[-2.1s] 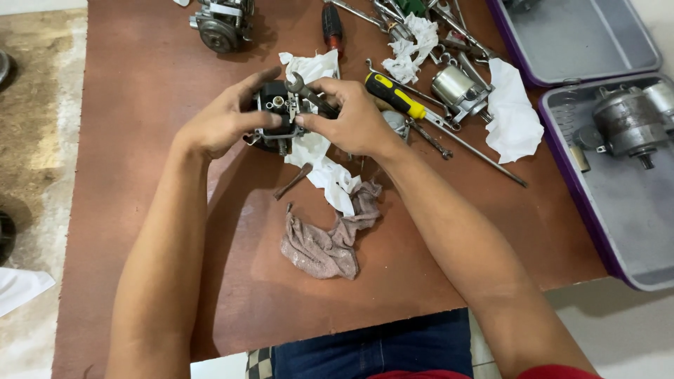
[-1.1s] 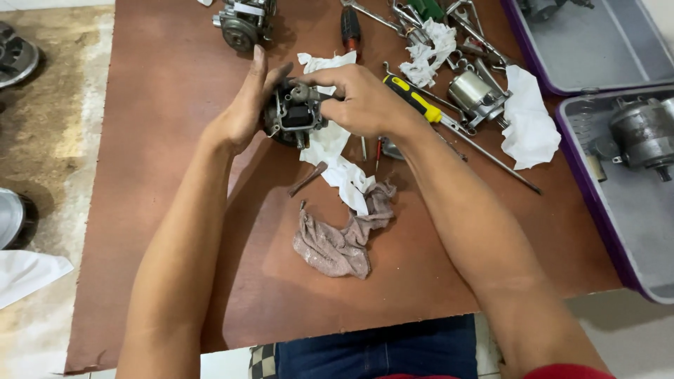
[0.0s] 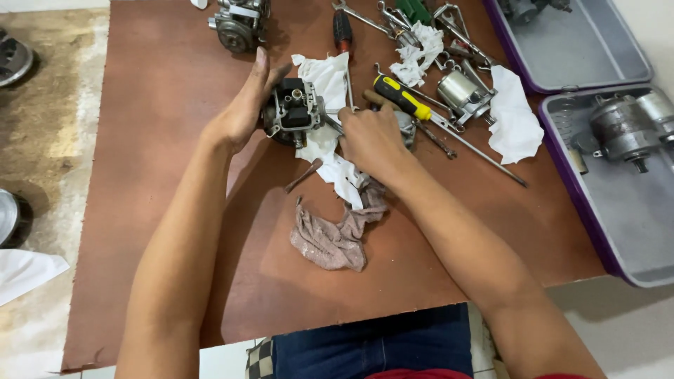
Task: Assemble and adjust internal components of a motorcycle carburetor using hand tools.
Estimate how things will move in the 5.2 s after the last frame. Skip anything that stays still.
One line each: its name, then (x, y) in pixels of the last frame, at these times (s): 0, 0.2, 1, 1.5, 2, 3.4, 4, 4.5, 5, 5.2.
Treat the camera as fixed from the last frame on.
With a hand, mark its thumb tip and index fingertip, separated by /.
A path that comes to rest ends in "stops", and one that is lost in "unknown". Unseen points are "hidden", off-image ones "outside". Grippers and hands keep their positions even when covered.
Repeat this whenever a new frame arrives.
carburetor body with black floats: (293, 108) (294, 108) (307, 118) (308, 120) (306, 116) (286, 119) (286, 120) (281, 114) (286, 118) (287, 117)
silver float bowl cover: (404, 126) (404, 126) (404, 126) (404, 126) (391, 125) (257, 124) (259, 125) (275, 109) (299, 88) (308, 82)
steel open-end wrench: (335, 125) (336, 127) (349, 135) stops
left hand: (259, 55)/(291, 65) (262, 56)/(293, 62) (295, 151)/(314, 79) (295, 151)/(315, 82) (295, 144)/(304, 72) (288, 152)/(308, 71) (289, 156)/(299, 62) (283, 151)/(296, 55) (271, 93)/(304, 58) (255, 65)/(296, 58)
right hand: (354, 134)/(352, 128) (354, 134)/(354, 128) (342, 153)/(335, 150) (334, 165)/(322, 147) (388, 148)/(398, 95) (312, 143)/(311, 88) (312, 143)/(307, 86) (306, 134)/(306, 62) (308, 101)/(302, 76) (311, 96)/(302, 75)

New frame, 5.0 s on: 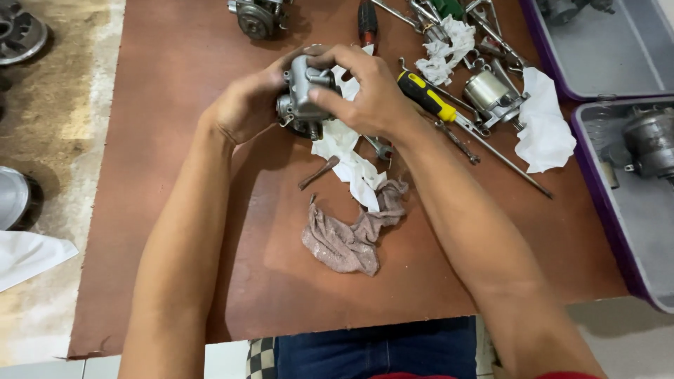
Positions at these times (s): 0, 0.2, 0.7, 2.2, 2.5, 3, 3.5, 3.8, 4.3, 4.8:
silver float bowl cover: (310, 87) (312, 84) (312, 84) (323, 89) (324, 87) stops
left hand: (279, 86)/(315, 48) (263, 54)/(308, 48) (282, 58)/(301, 63) (322, 73)/(320, 75) (321, 72)/(319, 73) (320, 69)/(317, 77) (321, 70)/(316, 79) (321, 69)/(317, 78) (322, 73)/(318, 76) (326, 76)/(318, 80)
right hand: (318, 95)/(313, 68) (322, 90)/(313, 66) (328, 90)/(316, 58) (299, 135)/(307, 126) (304, 133)/(312, 126) (301, 135)/(309, 127) (303, 132)/(309, 127) (304, 131)/(310, 121) (304, 133)/(316, 122) (306, 134)/(314, 124)

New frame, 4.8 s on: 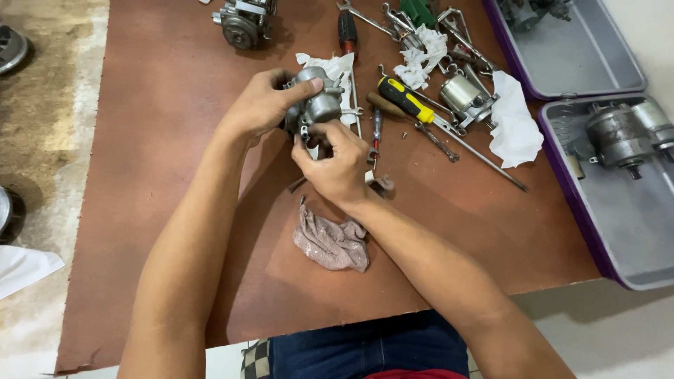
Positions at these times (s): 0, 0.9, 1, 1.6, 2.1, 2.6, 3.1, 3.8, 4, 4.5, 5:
right hand: (300, 139)/(308, 129) (308, 132)/(315, 127) (307, 132)/(318, 131) (305, 132)/(317, 126) (305, 134)/(318, 129) (302, 134)/(312, 128) (310, 131)/(317, 127) (306, 134)/(316, 126) (309, 145)/(320, 126) (319, 145)/(314, 129) (320, 142)/(319, 133)

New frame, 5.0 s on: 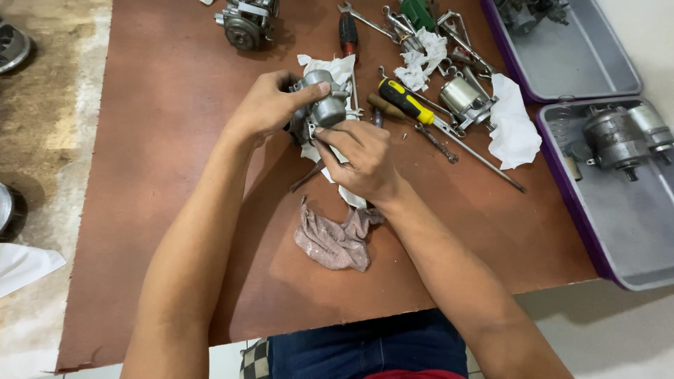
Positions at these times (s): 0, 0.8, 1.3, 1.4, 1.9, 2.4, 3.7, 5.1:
carburetor body with black floats: (302, 121) (309, 120) (311, 113) (313, 111) (312, 109) (319, 107) (315, 119) (315, 123)
silver float bowl cover: (325, 100) (325, 93) (334, 89) (336, 88) (334, 87) (339, 83) (330, 94) (327, 100)
left hand: (324, 90)/(311, 97) (330, 83)/(302, 90) (292, 54)/(302, 70) (303, 64)/(311, 73) (308, 138)/(300, 80) (319, 134)/(309, 84) (341, 147)/(312, 71) (327, 151)/(307, 81)
right hand: (320, 141)/(319, 132) (332, 126)/(333, 104) (341, 106)/(346, 75) (345, 104)/(350, 75) (344, 101)/(345, 75) (347, 97)/(343, 61) (333, 114)/(331, 78) (342, 131)/(327, 79)

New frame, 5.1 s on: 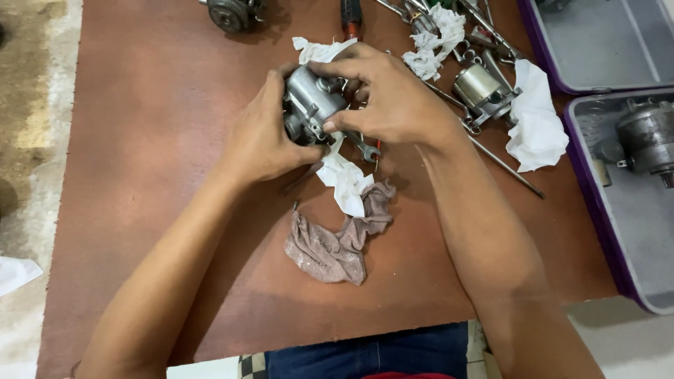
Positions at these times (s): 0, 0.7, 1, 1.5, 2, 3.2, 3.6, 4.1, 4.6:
carburetor body with black floats: (300, 121) (295, 118) (298, 114) (294, 111) (293, 108) (292, 110) (295, 115) (314, 126) (321, 130)
silver float bowl cover: (315, 94) (311, 93) (314, 89) (310, 86) (309, 81) (308, 84) (314, 92) (334, 103) (344, 115)
crumpled white tissue: (347, 182) (347, 182) (347, 182) (347, 182) (378, 153) (347, 158) (348, 176) stops
small metal screw: hidden hidden hidden hidden (345, 196) (345, 196) (344, 192) (347, 139) (361, 118)
left hand: (316, 151)/(291, 69) (317, 138)/(292, 73) (321, 135)/(292, 73) (320, 131)/(285, 75) (319, 127)/(285, 71) (315, 130)/(292, 69) (318, 145)/(297, 70) (331, 152)/(317, 77) (333, 161)/(330, 88)
right hand: (332, 134)/(313, 69) (346, 96)/(334, 32) (405, 108)/(399, 101) (365, 210)/(358, 156) (440, 132)/(437, 120) (350, 174)/(351, 169) (358, 194)/(358, 191) (356, 147)/(348, 130) (372, 125)/(370, 110)

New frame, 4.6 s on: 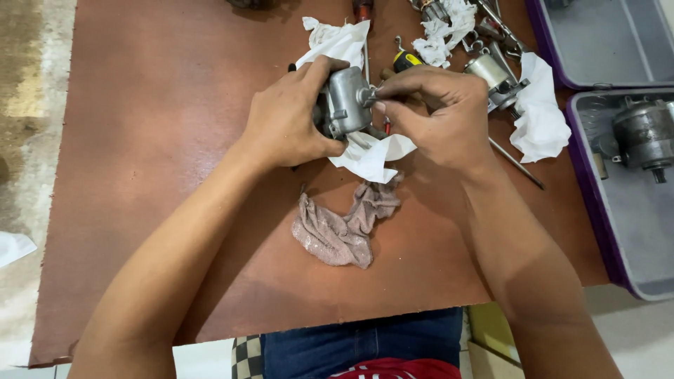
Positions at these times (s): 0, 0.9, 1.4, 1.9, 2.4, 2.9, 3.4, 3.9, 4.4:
carburetor body with black floats: (324, 114) (339, 116) (340, 114) (339, 110) (339, 108) (339, 110) (340, 110) (336, 105) (329, 99)
silver float bowl cover: (349, 99) (358, 92) (359, 91) (357, 85) (356, 83) (357, 85) (358, 85) (354, 79) (347, 72)
small metal screw: (372, 101) (354, 127) (356, 126) (356, 120) (357, 116) (360, 118) (363, 119) (362, 119) (357, 112)
left hand: (334, 146)/(337, 70) (349, 140)/(342, 62) (355, 136)/(339, 59) (353, 135)/(335, 58) (352, 132)/(334, 57) (355, 132)/(335, 57) (351, 137)/(338, 48) (354, 129)/(330, 42) (356, 119)/(321, 43)
right hand: (380, 110)/(380, 94) (366, 133)/(361, 127) (366, 134)/(361, 123) (371, 134)/(357, 118) (369, 128)/(366, 112) (371, 123)/(368, 113) (374, 126)/(371, 114) (376, 129)/(367, 110) (470, 74)/(463, 56)

